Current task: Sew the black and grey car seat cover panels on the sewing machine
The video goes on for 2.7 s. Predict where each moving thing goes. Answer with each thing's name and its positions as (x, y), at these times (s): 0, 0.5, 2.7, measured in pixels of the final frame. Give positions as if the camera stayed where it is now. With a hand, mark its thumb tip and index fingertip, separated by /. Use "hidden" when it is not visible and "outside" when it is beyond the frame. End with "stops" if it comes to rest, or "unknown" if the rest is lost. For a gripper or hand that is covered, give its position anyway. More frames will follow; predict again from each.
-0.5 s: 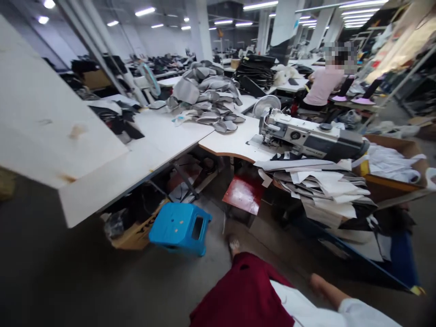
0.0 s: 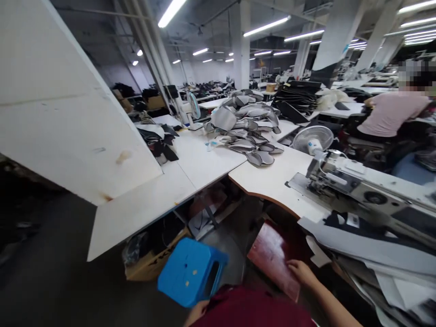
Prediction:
worn red stool: (274, 259) (256, 208) hidden
pile of grey sewn fabric pieces: (244, 127) (244, 127) (231, 164)
right hand: (284, 269)/(285, 270) (262, 209)/(260, 209) (250, 152)/(255, 144)

